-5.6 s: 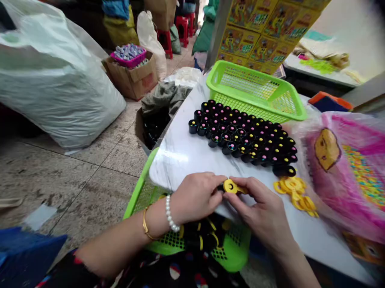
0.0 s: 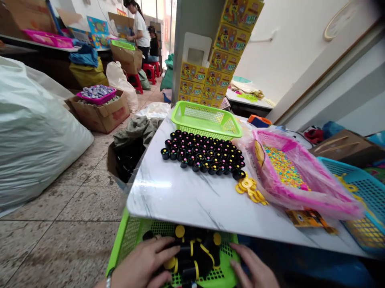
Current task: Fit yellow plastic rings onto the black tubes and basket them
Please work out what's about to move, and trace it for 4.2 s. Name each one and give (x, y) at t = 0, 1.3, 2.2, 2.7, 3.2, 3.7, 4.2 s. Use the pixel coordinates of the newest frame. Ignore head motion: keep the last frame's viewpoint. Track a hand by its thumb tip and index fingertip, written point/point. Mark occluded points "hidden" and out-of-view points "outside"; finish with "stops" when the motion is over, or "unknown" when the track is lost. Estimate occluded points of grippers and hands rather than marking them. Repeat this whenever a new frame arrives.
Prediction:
black plastic tube: (165, 154) (171, 176) (196, 205) (195, 206) (194, 205) (196, 206) (199, 204)
left hand: (167, 272)/(182, 251) (177, 179)/(176, 170) (202, 212)/(200, 198) (198, 209)/(200, 200) (200, 209)/(200, 203) (198, 200)/(200, 196) (202, 209)/(201, 195)

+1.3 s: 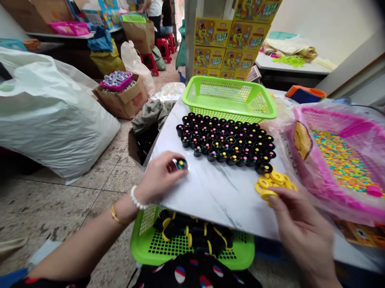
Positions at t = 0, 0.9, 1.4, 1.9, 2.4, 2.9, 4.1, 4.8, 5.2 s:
black plastic tube: (180, 165) (207, 199) (207, 199) (205, 199) (207, 200) (211, 199) hidden hidden hidden
black plastic tube: hidden hidden hidden hidden hidden hidden (197, 150) (210, 185) (210, 189)
left hand: (186, 169)/(186, 159) (213, 209)/(212, 192) (209, 204)/(212, 195) (211, 206)/(211, 198) (209, 196)/(212, 190) (213, 206)/(213, 189) (192, 157)/(196, 157) (214, 197)/(208, 177) (215, 196)/(214, 185)

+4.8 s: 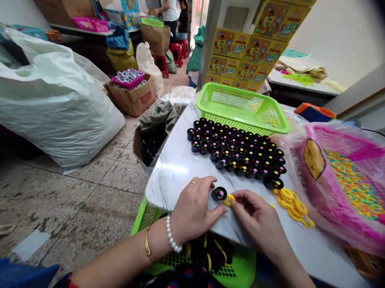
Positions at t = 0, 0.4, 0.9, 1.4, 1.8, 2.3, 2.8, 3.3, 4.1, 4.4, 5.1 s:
black plastic tube: (220, 194) (219, 198) (217, 200) (222, 199) (222, 202) (226, 198) (218, 199) (220, 202) hidden hidden hidden
black plastic tube: (220, 164) (220, 164) (220, 164) (220, 164) (220, 164) (220, 164) (220, 164) (220, 164) (221, 163) (222, 167) (223, 196)
yellow plastic ring: hidden hidden hidden (264, 202) (264, 202) (264, 202) (264, 202) (264, 202) (248, 211) (248, 201) (240, 194)
left hand: (223, 207)/(219, 186) (224, 206)/(223, 194) (224, 208)/(223, 200) (222, 190)/(219, 204) (226, 208)/(228, 195) (224, 207)/(227, 187) (224, 212)/(226, 193) (223, 210)/(226, 201) (222, 169)/(222, 165) (221, 174)/(220, 173) (222, 203)/(224, 192)
right hand: (233, 202)/(231, 200) (231, 196)/(226, 191) (222, 195)/(223, 194) (222, 192)/(224, 195) (236, 195)/(229, 193) (219, 196)/(220, 193) (238, 195)/(224, 187) (222, 195)/(221, 189) (249, 210)/(253, 213) (250, 203)/(248, 201) (237, 201)/(237, 189)

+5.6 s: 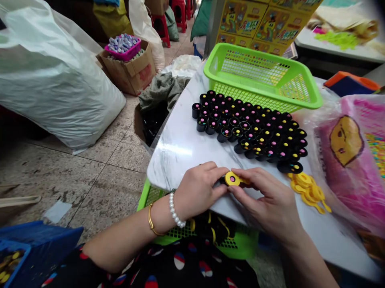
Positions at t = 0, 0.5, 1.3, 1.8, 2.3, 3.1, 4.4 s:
black plastic tube: (225, 180) (227, 179) (227, 175) (230, 180) (228, 182) (227, 189) hidden
black plastic tube: (239, 148) (239, 148) (239, 148) (239, 148) (239, 148) (239, 148) (235, 173)
left hand: (229, 186)/(234, 175) (229, 187)/(233, 177) (228, 183)/(241, 181) (235, 177)/(242, 177) (242, 190)/(242, 179) (235, 199)/(232, 189) (231, 179)/(234, 176)
right hand: (235, 187)/(233, 173) (235, 186)/(235, 174) (234, 184)/(234, 173) (232, 184)/(233, 175) (250, 186)/(242, 180) (238, 184)/(234, 176) (312, 198)/(315, 193)

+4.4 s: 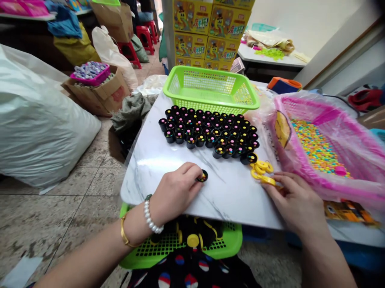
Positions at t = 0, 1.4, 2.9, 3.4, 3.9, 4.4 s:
black plastic tube: (203, 176) (201, 186) (203, 190) (203, 186) (205, 192) (206, 193)
yellow plastic ring: (268, 181) (206, 183) (206, 187) (207, 183) (210, 190) (212, 189)
left hand: (199, 183)/(201, 180) (205, 191)/(206, 183) (210, 182)/(213, 190) (209, 190)/(210, 172) (210, 198)/(217, 188) (212, 199)/(215, 195)
right hand: (269, 182)/(271, 178) (205, 190)/(204, 178) (203, 178)/(206, 181) (206, 177)/(207, 178) (211, 185)/(211, 177) (217, 184)/(209, 180)

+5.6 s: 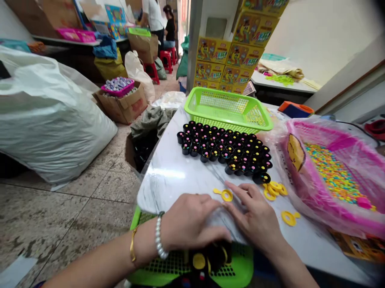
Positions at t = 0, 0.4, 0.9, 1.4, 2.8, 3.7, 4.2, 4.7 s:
black plastic tube: (230, 169) (231, 167) (230, 191) (227, 193) (227, 195) (227, 199) (228, 211) (209, 260)
yellow plastic ring: (227, 195) (240, 204) (251, 193) (233, 192) (232, 191) (233, 198) (236, 209) (216, 260)
yellow plastic ring: (289, 218) (289, 218) (289, 218) (289, 218) (289, 218) (289, 218) (280, 212) (267, 183)
left hand: (229, 240)/(221, 211) (233, 175)/(231, 165) (229, 196)/(232, 185) (234, 203)/(234, 198) (235, 201)/(237, 196) (234, 208)/(234, 197) (233, 218)/(236, 195) (213, 252)/(220, 246)
right hand: (228, 200)/(227, 184) (238, 205)/(236, 206) (254, 190)/(255, 193) (235, 186)/(237, 191) (229, 190)/(238, 193) (262, 212)/(265, 218) (279, 214)/(283, 204) (264, 181)/(267, 181)

